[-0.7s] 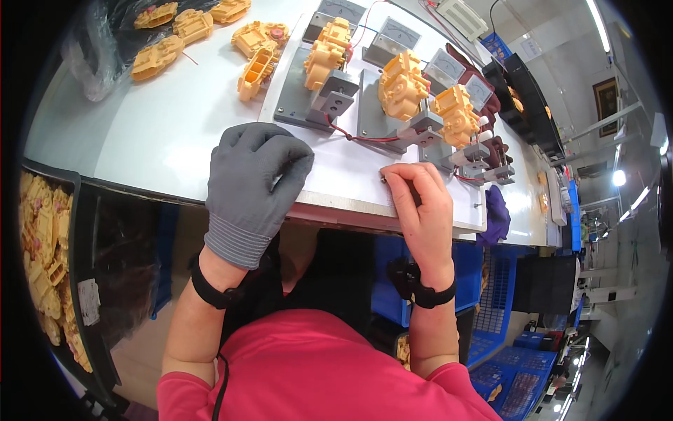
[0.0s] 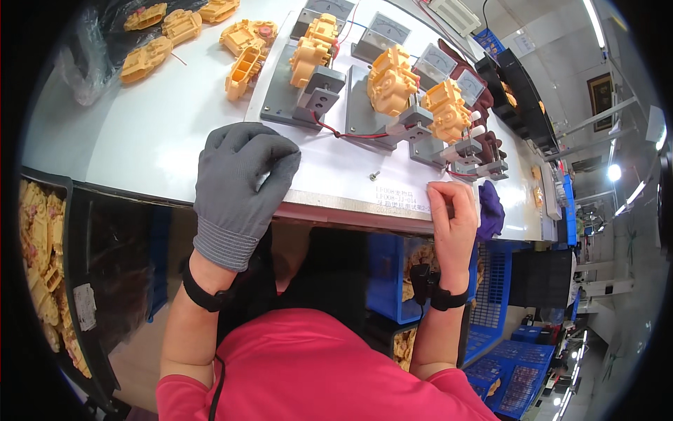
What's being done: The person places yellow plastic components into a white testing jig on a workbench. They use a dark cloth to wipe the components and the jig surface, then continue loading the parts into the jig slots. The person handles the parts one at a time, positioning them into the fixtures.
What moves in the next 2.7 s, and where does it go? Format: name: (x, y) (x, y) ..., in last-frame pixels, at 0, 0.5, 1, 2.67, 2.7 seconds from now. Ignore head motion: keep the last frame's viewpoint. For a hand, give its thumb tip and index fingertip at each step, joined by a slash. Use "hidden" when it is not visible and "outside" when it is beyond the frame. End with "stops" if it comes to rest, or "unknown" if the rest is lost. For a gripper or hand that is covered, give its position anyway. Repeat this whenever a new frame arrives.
right hand: (433, 192)/(436, 186) (436, 191)/(437, 186) (437, 190)/(437, 186) (393, 186)/(394, 172) (385, 185)/(387, 171)

